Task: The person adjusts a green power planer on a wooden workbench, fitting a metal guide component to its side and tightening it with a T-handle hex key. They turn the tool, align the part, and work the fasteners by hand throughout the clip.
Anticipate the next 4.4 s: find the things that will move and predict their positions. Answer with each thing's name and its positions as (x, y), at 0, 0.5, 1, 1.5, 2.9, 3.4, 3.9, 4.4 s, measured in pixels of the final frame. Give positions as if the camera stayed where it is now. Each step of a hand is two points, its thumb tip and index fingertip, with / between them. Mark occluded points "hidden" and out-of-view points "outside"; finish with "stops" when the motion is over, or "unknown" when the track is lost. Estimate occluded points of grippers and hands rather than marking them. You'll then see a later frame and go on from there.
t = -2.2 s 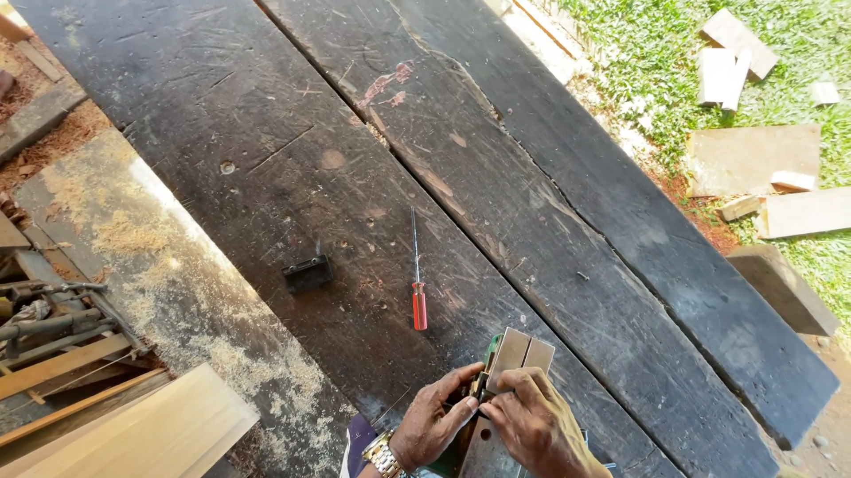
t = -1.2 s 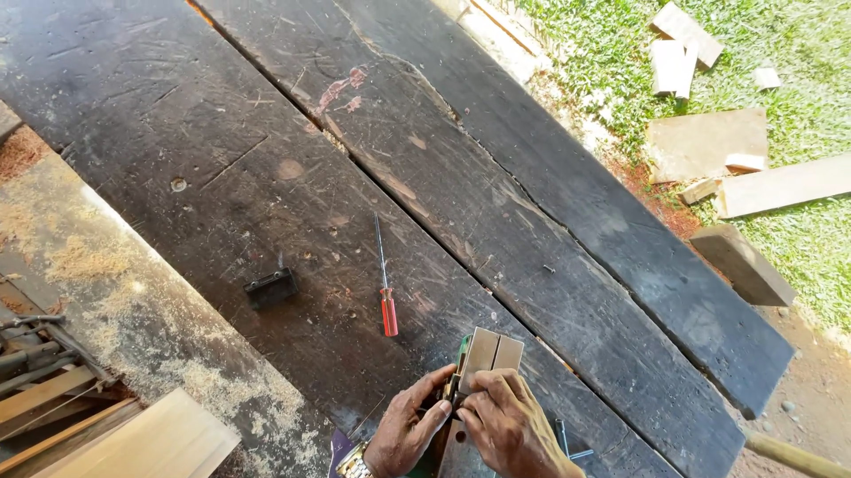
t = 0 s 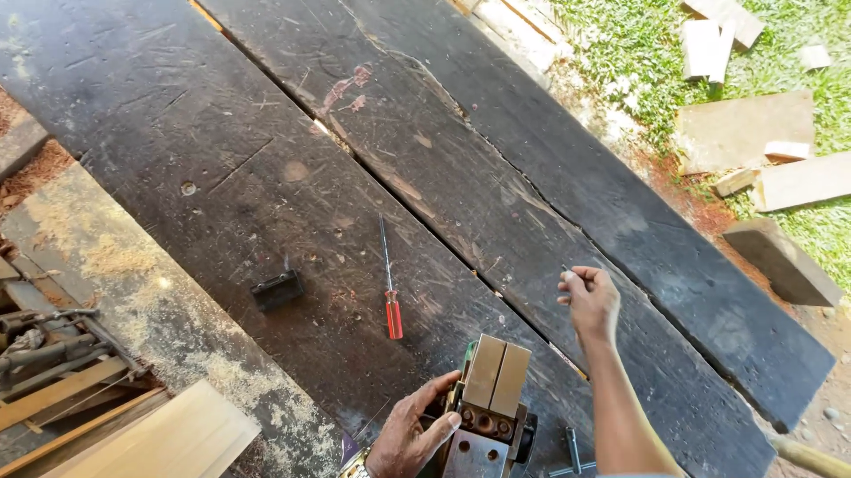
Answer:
green power planer: (484, 422) (477, 419) (480, 421) (472, 418) (473, 417) (470, 410) (473, 413) (474, 417)
small metal bolt: (565, 270) (487, 418) hidden hidden hidden hidden hidden hidden
right hand: (569, 276)/(571, 272) (495, 427)/(497, 415) (487, 425)/(493, 417) (486, 427)/(491, 414) (479, 417)/(490, 413) (475, 415)/(484, 414) (479, 418)/(488, 414) (479, 423)/(488, 418)

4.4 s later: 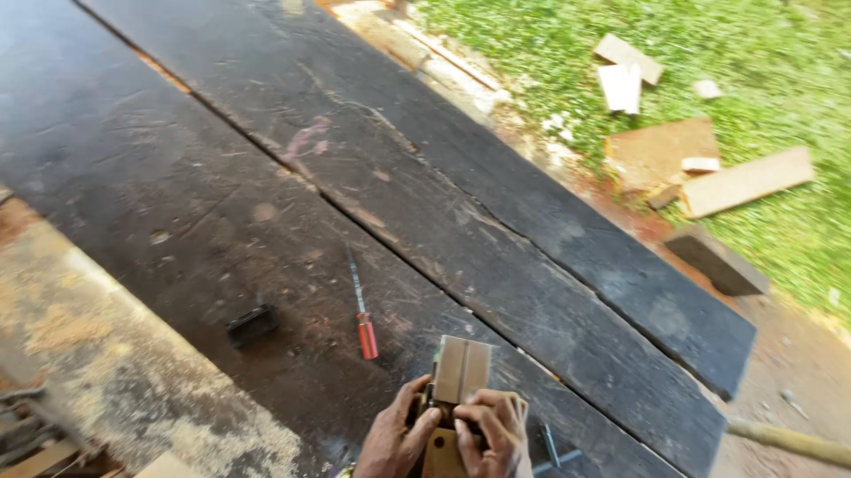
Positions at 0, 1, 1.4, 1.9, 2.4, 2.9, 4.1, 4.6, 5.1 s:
green power planer: (452, 414) (458, 410) (457, 397) (454, 397) (455, 396) (458, 397) (461, 399) (464, 382) (478, 387)
left hand: (435, 409)/(427, 375) (435, 407)/(428, 376) (432, 408)/(425, 375) (432, 405)/(427, 374) (433, 404)/(428, 371) (437, 404)/(431, 373) (443, 409)/(432, 378) (444, 407)/(431, 375) (452, 422)/(438, 386)

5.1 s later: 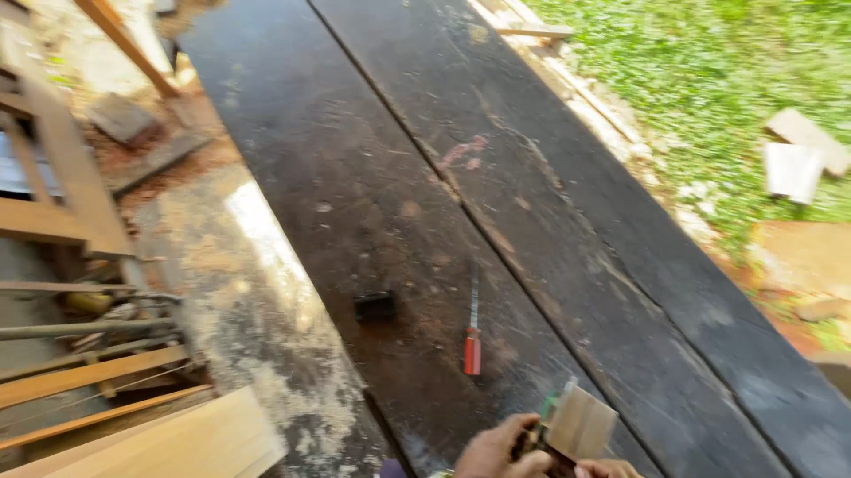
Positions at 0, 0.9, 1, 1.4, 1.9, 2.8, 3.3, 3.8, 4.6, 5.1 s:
green power planer: (572, 436) outside outside outside outside outside outside outside outside outside
left hand: (546, 460)/(533, 418) outside/(568, 439) outside/(566, 434) outside/(549, 449) outside/(551, 435) outside/(571, 444) outside/(597, 443) outside/(595, 447) stops
right hand: (588, 465)/(589, 461) outside outside outside outside outside outside outside outside outside

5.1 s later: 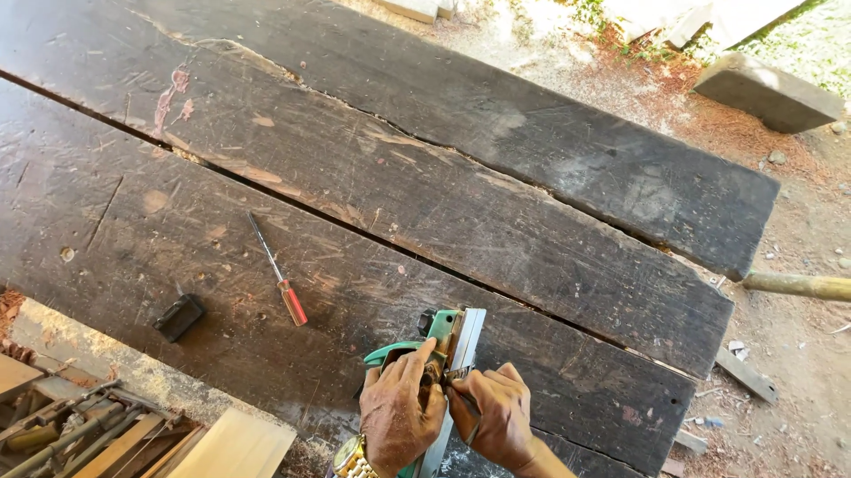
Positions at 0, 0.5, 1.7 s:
T-handle hex key: (468, 401) (489, 400) (479, 399)
right hand: (447, 392)/(458, 395) (473, 391)/(478, 388) (459, 385)/(472, 390)

